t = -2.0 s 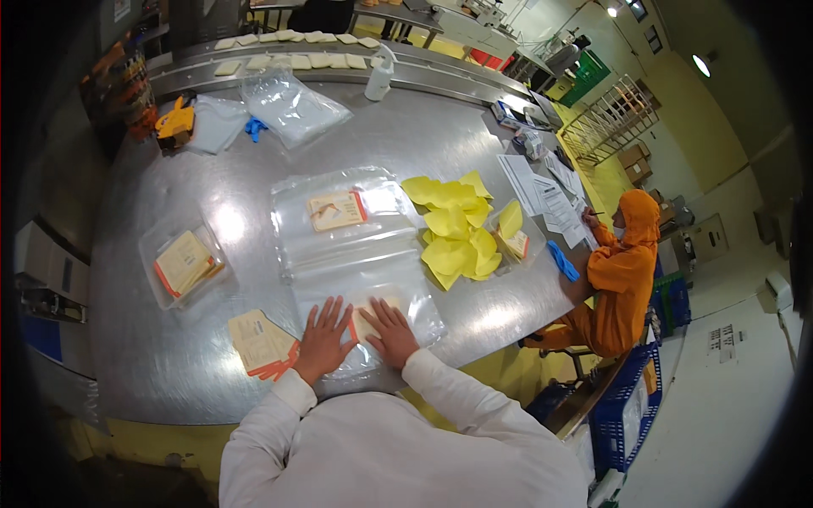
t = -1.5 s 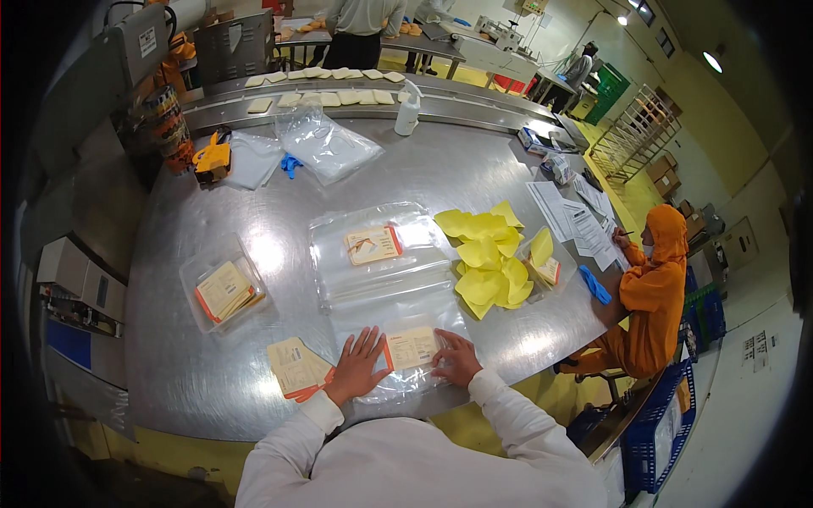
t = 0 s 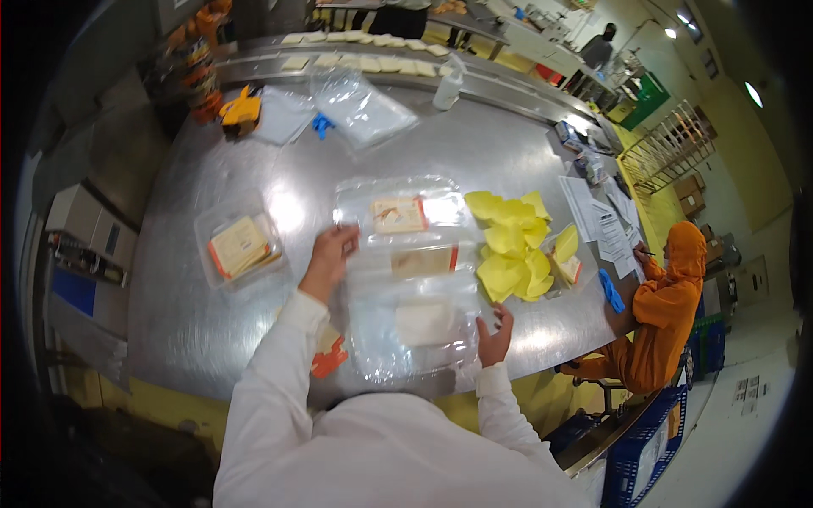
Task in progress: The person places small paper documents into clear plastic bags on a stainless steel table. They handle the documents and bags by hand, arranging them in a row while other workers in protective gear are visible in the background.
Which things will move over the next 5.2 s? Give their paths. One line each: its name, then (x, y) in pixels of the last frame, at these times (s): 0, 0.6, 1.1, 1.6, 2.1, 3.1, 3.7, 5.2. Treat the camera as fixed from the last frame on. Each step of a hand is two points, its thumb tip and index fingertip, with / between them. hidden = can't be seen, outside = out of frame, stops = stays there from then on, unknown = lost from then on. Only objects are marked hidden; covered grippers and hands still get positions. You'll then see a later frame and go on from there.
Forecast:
clear plastic bag with label: (417, 263) (405, 227) stops
cream and orange paper label: (306, 331) (306, 331) (306, 331) (309, 329) (309, 328) (296, 320) (314, 311) (354, 310)
left hand: (354, 229)/(353, 228) (299, 352)/(274, 326) (305, 338)/(278, 310) (303, 332)/(288, 307) (309, 332)/(292, 307) (274, 321)/(260, 303) (338, 325)/(328, 315) (371, 338)/(351, 317)
right hand: (477, 321)/(496, 305) (426, 311)/(429, 294) (394, 267)/(397, 240) (350, 341)/(345, 326) (338, 367)/(327, 354) (330, 353)/(326, 342) (356, 328)/(354, 326) (375, 337)/(375, 337)

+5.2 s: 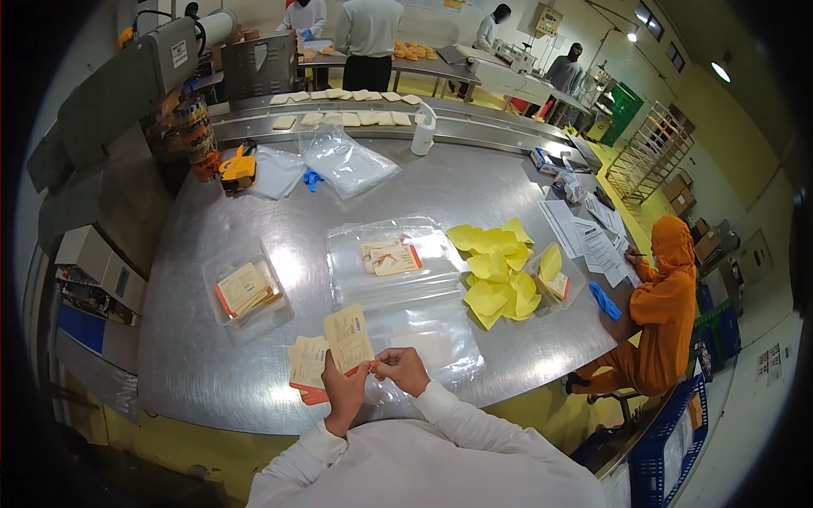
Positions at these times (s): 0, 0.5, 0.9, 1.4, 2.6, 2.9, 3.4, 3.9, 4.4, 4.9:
cream and orange paper label: (349, 338) (348, 334) (348, 335) (374, 333) (432, 343) (423, 348) stops
yellow backing paper: hidden hidden hidden (425, 337) (485, 293) stops
left hand: (368, 364)/(348, 346) (368, 363)/(352, 345) (370, 363)/(361, 358) (345, 349)/(342, 349) (399, 374)/(386, 332) (399, 378)/(387, 333) (400, 376)/(387, 333) (399, 367)/(395, 336) (391, 373)/(394, 340) (369, 399)/(387, 364)
right hand: (372, 365)/(373, 365) (377, 362)/(375, 362) (378, 364)/(375, 364) (451, 322)/(451, 328) (463, 344)/(460, 344) (453, 345)/(453, 346) (452, 346)/(452, 346) (446, 347)/(451, 333) (452, 382)/(453, 368) (452, 360)/(453, 358)

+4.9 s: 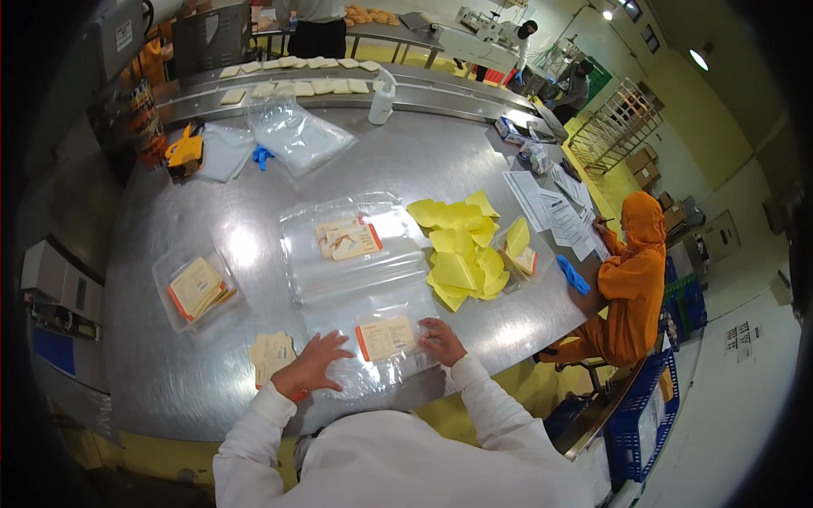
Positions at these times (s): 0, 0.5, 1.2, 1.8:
cream and orange paper label: (385, 338) (369, 259) (351, 241) (351, 241)
clear plastic bag: (381, 343) (364, 258) (350, 244) (350, 244)
left hand: (339, 392)/(353, 354) (314, 249)/(316, 249) (283, 382)/(259, 353) (279, 372)/(260, 352)
right hand: (420, 343)/(421, 340) (452, 317)/(442, 313) (399, 319)/(403, 306) (345, 295)/(349, 274)

